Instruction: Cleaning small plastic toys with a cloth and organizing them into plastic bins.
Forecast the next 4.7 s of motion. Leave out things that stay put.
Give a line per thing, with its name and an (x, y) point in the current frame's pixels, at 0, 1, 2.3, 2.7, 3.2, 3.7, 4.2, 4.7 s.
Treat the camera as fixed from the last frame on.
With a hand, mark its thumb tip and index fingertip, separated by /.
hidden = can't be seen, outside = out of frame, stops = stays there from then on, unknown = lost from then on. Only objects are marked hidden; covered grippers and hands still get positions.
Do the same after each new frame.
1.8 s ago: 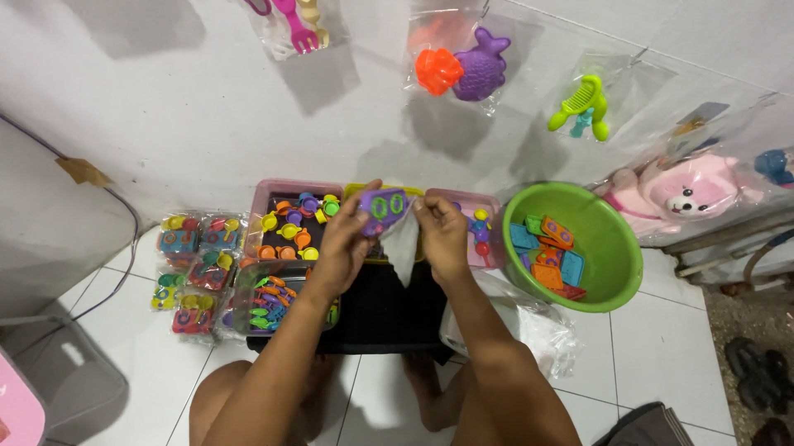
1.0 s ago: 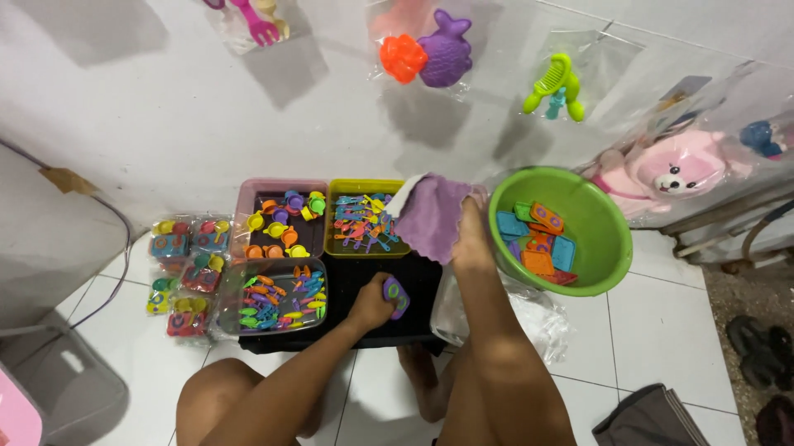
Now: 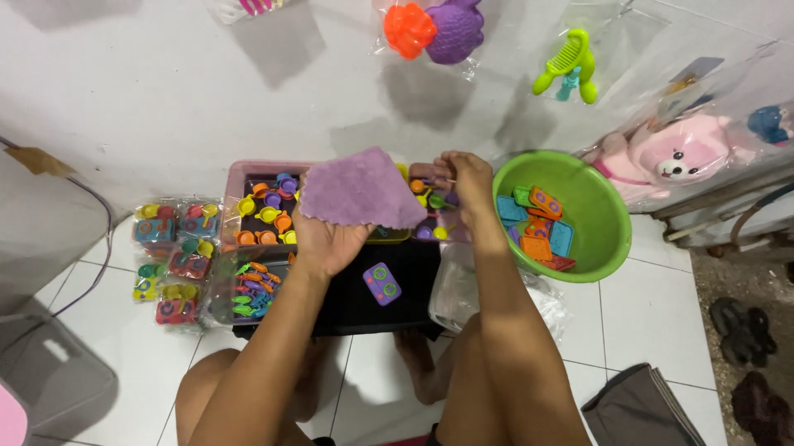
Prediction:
purple and white cloth: (360, 191) (335, 178) (356, 203) (350, 194) (357, 194) (356, 200) (354, 188) (359, 203)
yellow toy frying pan: hidden hidden (367, 182) (359, 173) (383, 187) hidden hidden hidden
left hand: (320, 178)/(348, 171) (302, 177)/(324, 165) (344, 183)/(341, 182) (344, 179)/(334, 173) (352, 180)/(347, 176) (352, 195)/(347, 174) (347, 186)/(350, 168) (353, 196)/(354, 184)
right hand: (453, 154)/(445, 159) (441, 212)/(443, 212) (379, 191)/(378, 188) (369, 193)/(366, 186) (384, 194)/(377, 187) (368, 196)/(360, 192) (380, 195)/(373, 182) (378, 191)/(366, 186)

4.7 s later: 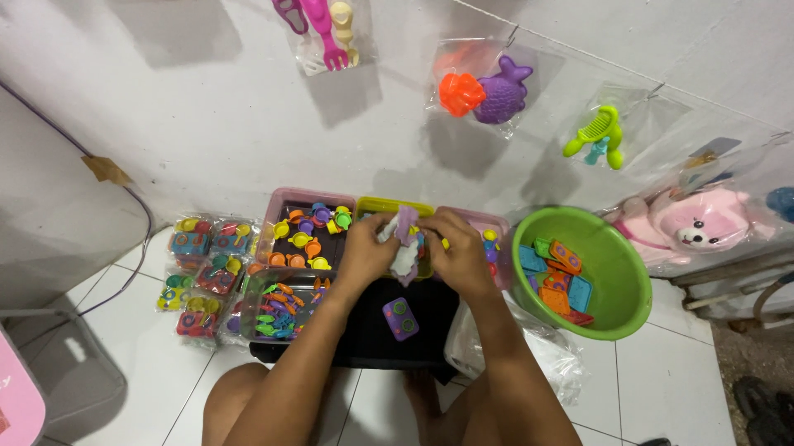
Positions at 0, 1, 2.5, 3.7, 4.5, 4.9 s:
purple and white cloth: (403, 240) (416, 234) (404, 233) (409, 230) (399, 218) (394, 220)
left hand: (399, 233)/(400, 222) (402, 242)/(417, 225) (400, 230)/(409, 211) (401, 241)/(408, 225) (394, 231)/(401, 222) (391, 219)/(401, 219)
right hand: (425, 231)/(415, 226) (425, 241)/(420, 241) (421, 239)/(415, 234) (425, 240)/(418, 241) (415, 241)/(411, 243) (410, 233)/(410, 226)

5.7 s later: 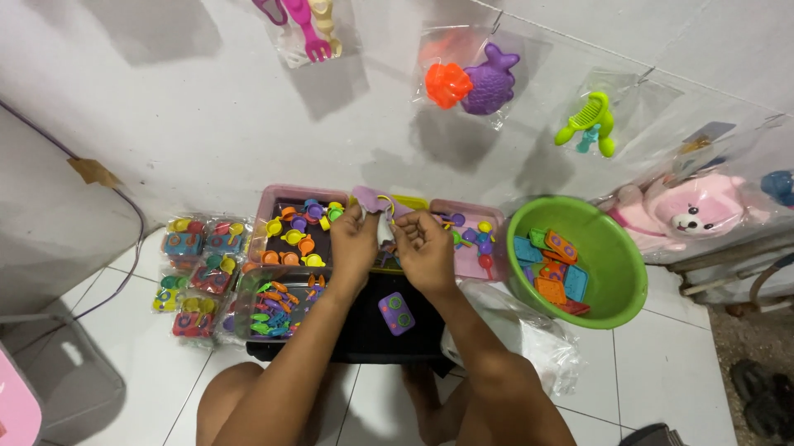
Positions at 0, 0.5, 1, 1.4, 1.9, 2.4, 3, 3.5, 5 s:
purple and white cloth: (375, 212) (377, 210) (385, 218) (395, 232) (419, 254) (371, 205) (340, 193) (339, 198) (371, 205)
yellow toy frying pan: (386, 204) (388, 204) (390, 204) (394, 199) (422, 215) (432, 272) (414, 307) stops
left hand: (377, 205)/(383, 215) (381, 211)/(385, 208) (395, 219)/(398, 226) (392, 218)/(397, 232) (416, 253)/(408, 262) (323, 203)/(343, 197) (294, 199)/(317, 184) (287, 205)/(312, 183) (373, 196)/(376, 201)
right hand: (394, 228)/(396, 224) (397, 233)/(395, 226) (398, 230)/(399, 225) (420, 214)/(416, 209) (434, 209)/(432, 208) (438, 259)/(432, 259) (418, 271)/(418, 273) (378, 235)/(380, 231) (399, 209)/(411, 192)

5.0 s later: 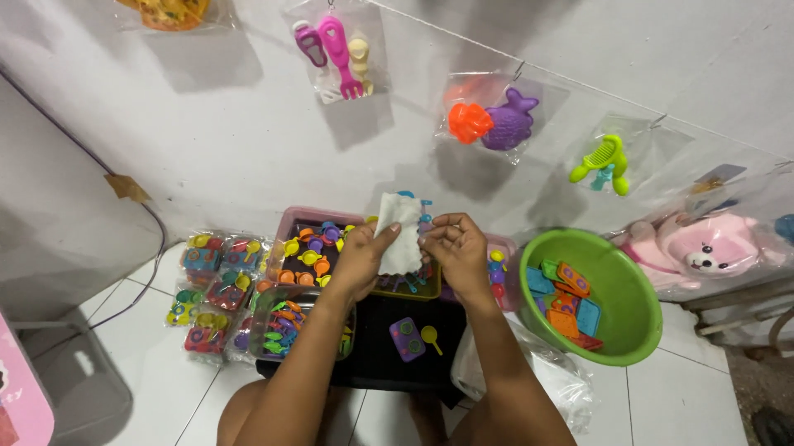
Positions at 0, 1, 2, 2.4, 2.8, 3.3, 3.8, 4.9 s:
purple and white cloth: (398, 234) (405, 239) (408, 257) (407, 250) (408, 258) (407, 251) (406, 255) (408, 259)
blue toy utensil set: (422, 217) (427, 224) (429, 241) (430, 250) (427, 245) (429, 241) (426, 246) (429, 247)
left hand: (401, 226)/(403, 230) (408, 238)/(408, 238) (410, 245)/(418, 255) (407, 241)/(411, 254) (400, 259)/(416, 253) (403, 247)/(408, 240) (416, 251)/(413, 243) (415, 250)/(420, 250)
right hand: (424, 240)/(436, 224) (424, 250)/(434, 226) (434, 243)/(435, 245) (434, 243)/(435, 244) (433, 247)/(433, 247) (438, 243)/(437, 244) (431, 247)/(431, 248) (435, 239)/(438, 237)

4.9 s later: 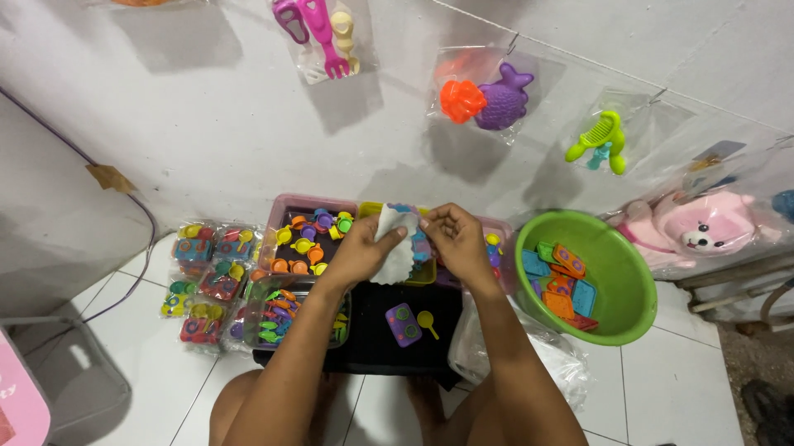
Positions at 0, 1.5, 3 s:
purple and white cloth: (396, 243) (395, 246) (389, 227)
blue toy utensil set: (418, 230) (420, 240) (438, 216)
left hand: (402, 233)/(408, 233) (398, 231)/(404, 240) (360, 205)/(371, 195)
right hand: (424, 222)/(427, 219) (424, 232)/(423, 225) (453, 208)/(454, 207)

